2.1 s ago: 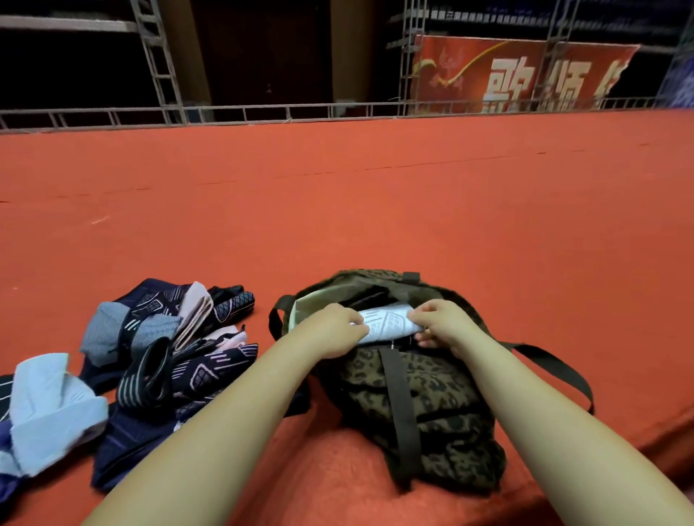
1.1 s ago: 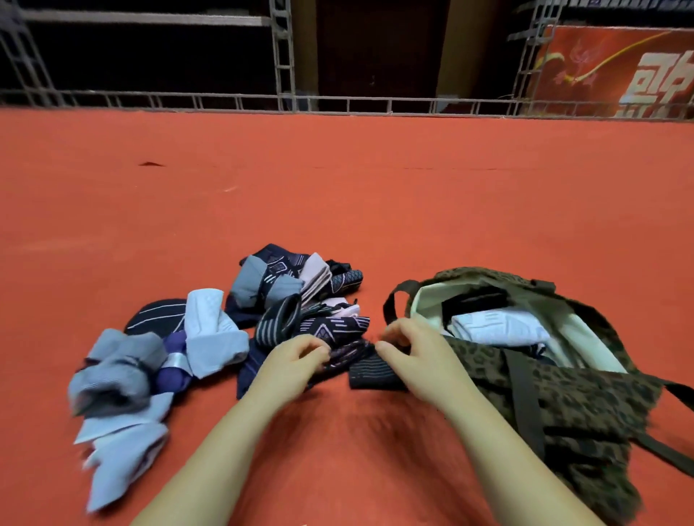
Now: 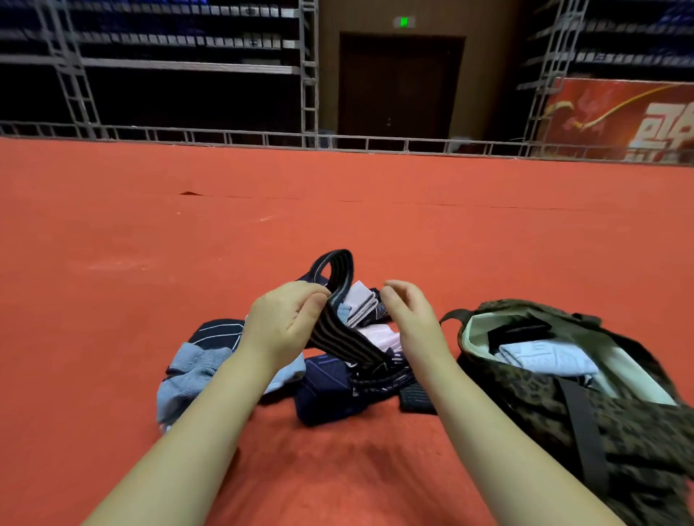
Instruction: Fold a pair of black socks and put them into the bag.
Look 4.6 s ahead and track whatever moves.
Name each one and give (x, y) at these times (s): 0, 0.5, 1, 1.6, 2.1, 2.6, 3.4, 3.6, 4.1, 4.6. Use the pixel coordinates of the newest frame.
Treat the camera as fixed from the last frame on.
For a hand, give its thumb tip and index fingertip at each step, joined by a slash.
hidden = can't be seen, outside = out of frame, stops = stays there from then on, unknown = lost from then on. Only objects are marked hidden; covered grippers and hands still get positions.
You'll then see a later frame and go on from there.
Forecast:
black socks with grey stripes: (336, 320) (350, 355) (362, 379) (403, 409) (385, 465) (400, 468) (598, 377) (579, 354) (555, 331) (533, 340)
left hand: (316, 290)/(329, 296) (337, 300)/(350, 311) (368, 293)/(377, 286) (394, 433)/(403, 424) (356, 399)/(392, 444) (375, 463)/(394, 444) (555, 355)/(538, 332) (553, 335)/(536, 318) (522, 315)/(504, 315) (515, 326)/(501, 316)
right hand: (374, 284)/(379, 287) (372, 282)/(360, 284) (396, 290)/(414, 260) (451, 322)/(450, 327) (394, 455)/(395, 440) (424, 428)/(426, 414) (622, 375)/(612, 367) (596, 347)/(587, 350) (575, 335)/(577, 331) (544, 344)/(529, 337)

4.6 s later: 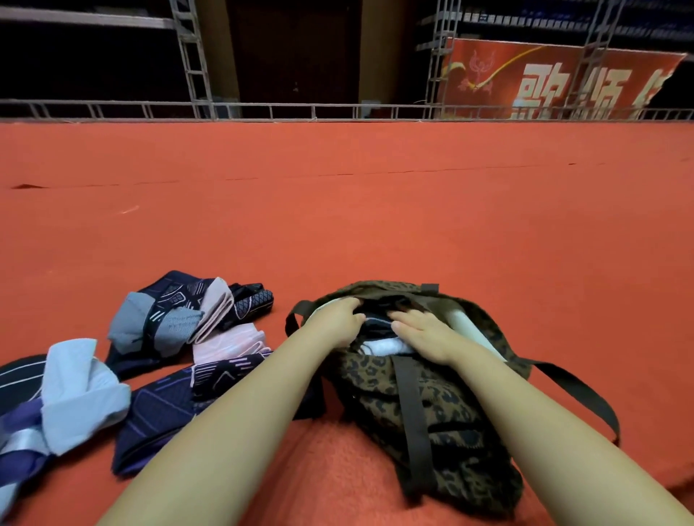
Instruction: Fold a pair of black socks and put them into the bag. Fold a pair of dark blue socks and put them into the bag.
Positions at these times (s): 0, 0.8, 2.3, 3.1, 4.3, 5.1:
dark blue socks: (155, 418) (155, 418) (128, 496) (196, 481) (223, 516) (240, 517)
left hand: (365, 310)/(358, 298) (150, 447)/(150, 451) (53, 380)/(68, 375) (129, 462)/(150, 418) outside/(216, 504) (195, 500)/(194, 495)
right hand: (394, 322)/(387, 315) (212, 441)/(214, 446) (118, 408)/(134, 401) (192, 438)/(206, 436) outside (257, 475)/(276, 443)

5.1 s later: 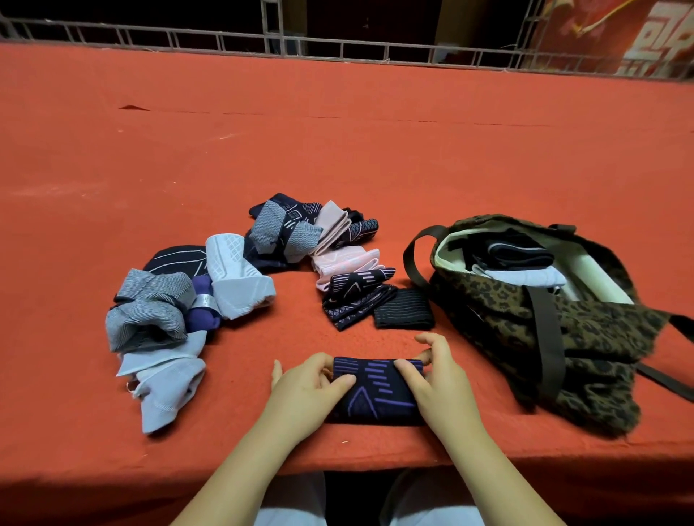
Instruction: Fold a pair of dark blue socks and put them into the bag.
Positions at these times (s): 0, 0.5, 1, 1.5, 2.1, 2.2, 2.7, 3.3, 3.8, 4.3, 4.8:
dark blue socks: (375, 390) (379, 399) (474, 339) (537, 246) (523, 222) (520, 225) (496, 226) (495, 244) (501, 249) (510, 216) (485, 241)
leopard-print tote bag: (544, 322) (544, 322) (544, 322) (544, 322) (544, 322) (540, 309) (546, 294) (545, 294) (533, 307) (534, 302) (541, 302)
left hand: (349, 368)/(343, 365) (362, 385)/(352, 380) (456, 323)/(452, 301) (521, 211)/(524, 202) (492, 221)/(494, 214) (482, 216)/(484, 219) (478, 185)/(474, 194) (509, 167)/(502, 177) (504, 228)/(487, 208) (499, 196)/(479, 209) (498, 185)/(470, 201)
right hand: (397, 360)/(411, 339) (388, 377)/(401, 382) (504, 319)/(505, 315) (572, 240)/(594, 241) (555, 211)/(568, 213) (553, 211)/(562, 211) (539, 201)/(526, 198) (535, 233)/(526, 208) (533, 227)/(528, 226) (521, 218)/(520, 205) (490, 236)/(477, 241)

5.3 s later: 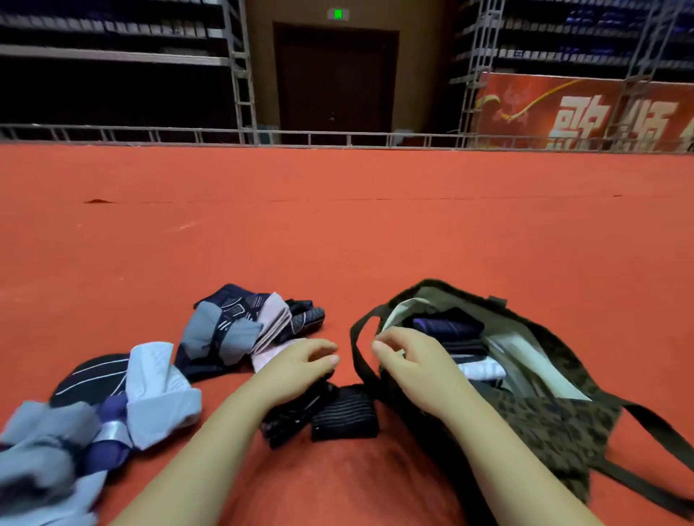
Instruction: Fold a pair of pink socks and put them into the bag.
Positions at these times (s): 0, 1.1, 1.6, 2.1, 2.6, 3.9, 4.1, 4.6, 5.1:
pink socks: (273, 355) (275, 367) (225, 369) (217, 356) outside outside outside outside (313, 512)
left hand: (338, 357)/(343, 348) (261, 385)/(253, 375) (228, 312)/(229, 315) (171, 302)/(175, 328) (217, 516)/(232, 522) outside outside (230, 509)/(210, 503) (302, 485)/(291, 459)
right hand: (372, 341)/(375, 357) (312, 361)/(315, 366) (266, 358)/(271, 354) (249, 327)/(258, 336) (266, 512)/(274, 521) outside outside (284, 484)/(300, 485) (338, 484)/(341, 465)

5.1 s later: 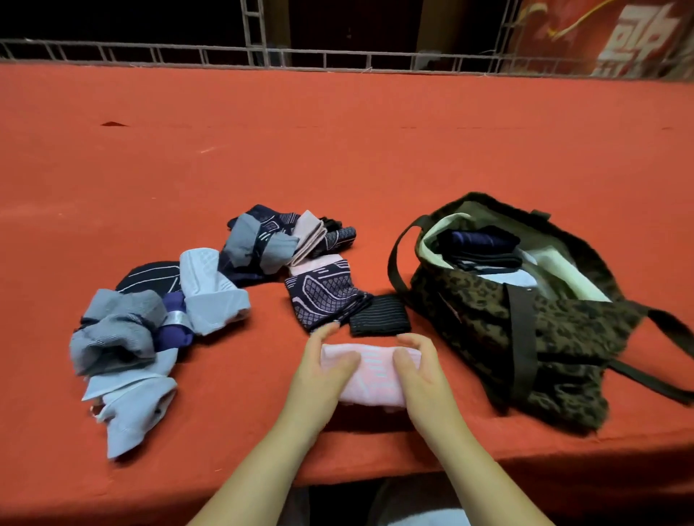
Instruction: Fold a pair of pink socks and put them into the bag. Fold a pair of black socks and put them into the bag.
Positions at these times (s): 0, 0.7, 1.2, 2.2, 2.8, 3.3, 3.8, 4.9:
pink socks: (371, 374) (562, 275) (531, 272) (535, 323) (543, 313) stops
black socks with pink lattice pattern: (326, 295) (326, 295) (326, 295) (326, 295) (326, 295) (326, 295) (337, 299) (306, 389)
leopard-print tote bag: (517, 309) (517, 309) (530, 321) (521, 332) (526, 326) stops
left hand: (363, 353)/(350, 335) (543, 246)/(529, 249) (580, 360)/(509, 354) (565, 318)/(509, 347) (401, 325)/(407, 323) (314, 324)/(307, 316) (324, 292)/(323, 290) (277, 358)/(289, 366)
right hand: (394, 354)/(393, 343) (583, 269)/(565, 276) (564, 269)/(547, 268) (542, 305)/(570, 326) (430, 308)/(434, 324) (359, 329)/(371, 347) (361, 318)/(369, 308) (328, 363)/(330, 370)

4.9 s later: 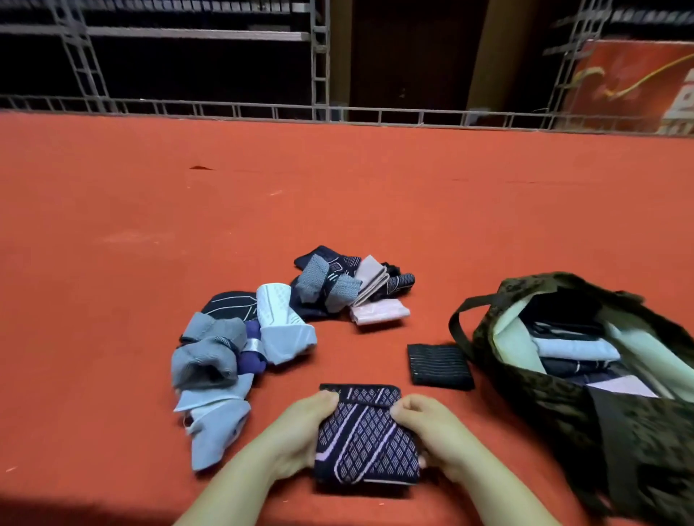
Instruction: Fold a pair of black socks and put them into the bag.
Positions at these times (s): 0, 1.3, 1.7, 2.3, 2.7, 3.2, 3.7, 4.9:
black socks with pink lattice pattern: (365, 436) (360, 425) (358, 424) (357, 432) (364, 450) (357, 448) (445, 427) (603, 387)
left hand: (340, 400)/(350, 409) (340, 452)/(349, 419) (344, 465)/(358, 424) (343, 453)/(347, 432) (342, 418)/(336, 430) (340, 422)/(319, 424) (425, 404)/(421, 399) (596, 365)/(556, 370)
right hand: (388, 412)/(390, 420) (374, 477)/(368, 407) (378, 434)/(371, 432) (376, 424)/(379, 437) (383, 438)/(388, 440) (369, 418)/(399, 430) (473, 396)/(479, 411) (622, 366)/(648, 387)

